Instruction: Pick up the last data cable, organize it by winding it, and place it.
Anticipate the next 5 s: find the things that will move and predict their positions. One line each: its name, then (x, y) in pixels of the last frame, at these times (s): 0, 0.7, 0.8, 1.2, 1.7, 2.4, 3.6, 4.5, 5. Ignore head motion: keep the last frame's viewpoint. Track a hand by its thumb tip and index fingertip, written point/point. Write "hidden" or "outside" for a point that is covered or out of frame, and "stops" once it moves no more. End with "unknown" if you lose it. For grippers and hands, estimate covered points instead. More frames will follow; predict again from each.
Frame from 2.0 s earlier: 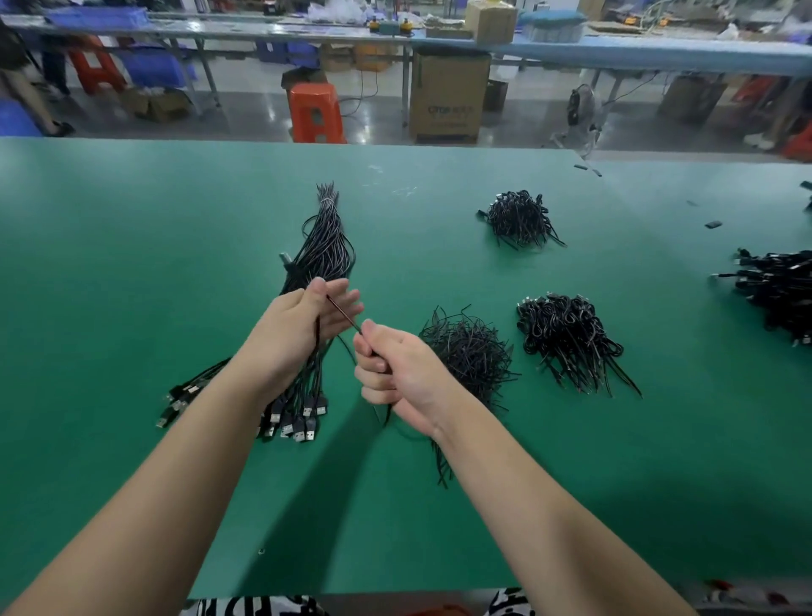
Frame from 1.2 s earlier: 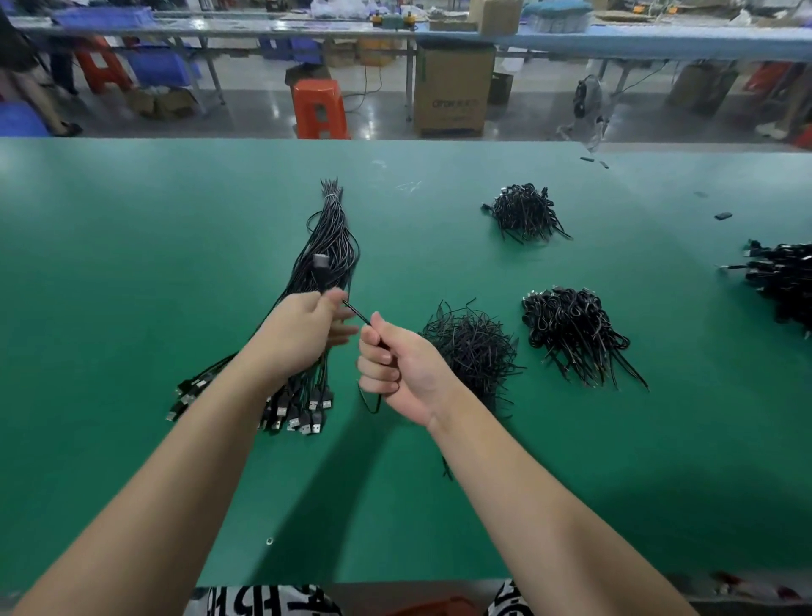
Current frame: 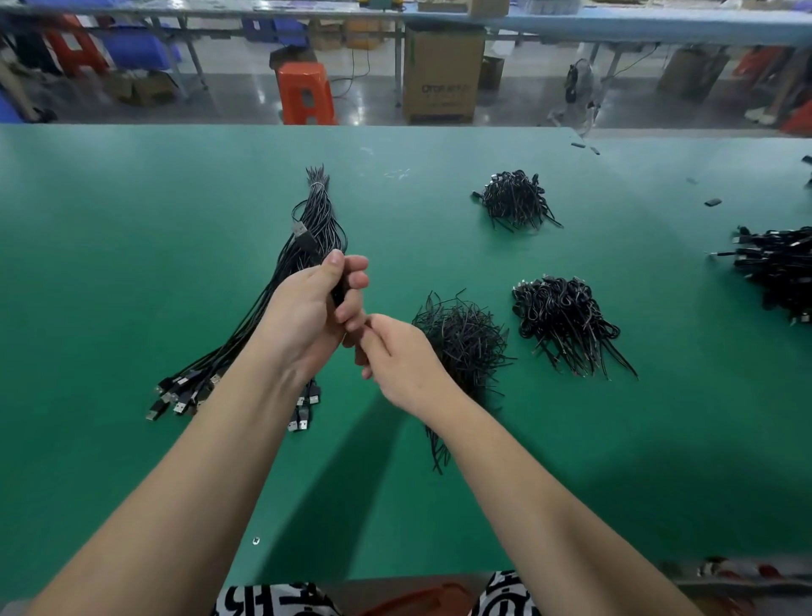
black USB data cable: (340, 290) (367, 326) (370, 331) (390, 326) (392, 320) (388, 305) (449, 306) (394, 322) (402, 319)
black twist tie: hidden hidden hidden hidden hidden hidden (393, 386) (396, 318) (396, 331)
left hand: (337, 253)/(362, 266) (388, 288)/(393, 320) (395, 296)/(400, 331) (399, 316)/(404, 354) (387, 292)/(369, 322) (396, 299)/(392, 312) (388, 389)/(384, 390) (386, 327)/(390, 339) (385, 338)/(389, 343)
right hand: (363, 328)/(354, 350) (363, 359)/(379, 336) (367, 363)/(386, 341) (379, 365)/(398, 353) (388, 329)/(399, 335) (392, 321)/(377, 330) (451, 311)/(443, 336) (401, 330)/(386, 319) (408, 323)/(406, 343)

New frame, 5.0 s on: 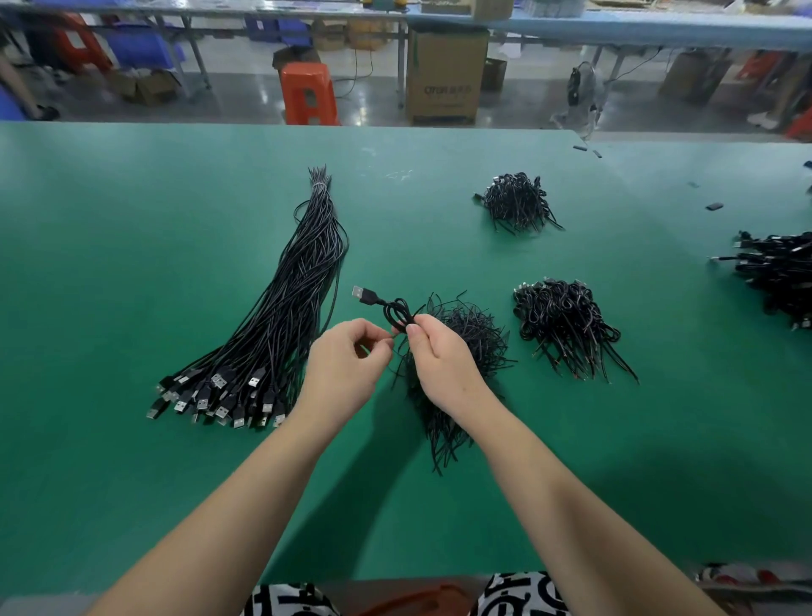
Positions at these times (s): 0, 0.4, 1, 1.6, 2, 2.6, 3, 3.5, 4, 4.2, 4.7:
black USB data cable: (403, 320) (399, 338) (386, 346) (379, 358) (384, 355) (397, 344) (408, 331) (401, 338) (407, 325) (412, 332) (398, 326)
black twist tie: (397, 333) (402, 334) (395, 331) (384, 345) (383, 352) (390, 333) (402, 330) (396, 334) (402, 322) (398, 321) (390, 318)
left hand: (387, 339)/(390, 344) (384, 328)/(393, 334) (385, 323)/(390, 328) (383, 323)/(373, 347) (379, 346)/(381, 350) (384, 332)/(379, 331) (391, 329)/(389, 325) (387, 333)/(381, 337) (392, 324)/(389, 331) (390, 325)/(389, 331) (385, 319)/(379, 327)
right hand: (410, 325)/(407, 344) (397, 333)/(391, 358) (397, 336)/(399, 366) (387, 358)/(401, 373) (390, 360)/(400, 371) (393, 353)/(385, 358) (400, 328)/(395, 335) (400, 329)/(391, 332) (401, 317)/(399, 325) (408, 311)/(410, 306) (398, 317)/(390, 324)

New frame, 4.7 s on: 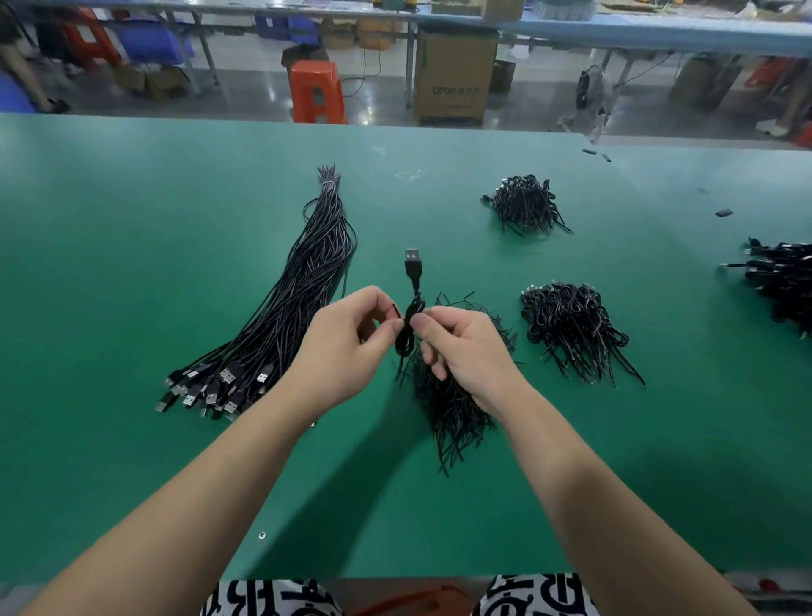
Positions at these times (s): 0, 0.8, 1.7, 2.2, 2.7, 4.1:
black USB data cable: (410, 325) (412, 327) (415, 336) (414, 331) (426, 336) (594, 314)
black twist tie: (402, 318) (412, 320) (413, 322) (414, 322) (426, 331) hidden
left hand: (397, 319)/(392, 326) (388, 328)/(398, 332) (378, 328)/(406, 328) (394, 317)/(399, 322) (417, 323)/(391, 307) (343, 364)/(332, 341)
right hand: (410, 316)/(402, 324) (409, 319)/(401, 321) (421, 305)/(400, 341) (417, 324)/(395, 333) (428, 336)/(412, 336) (569, 295)/(599, 306)

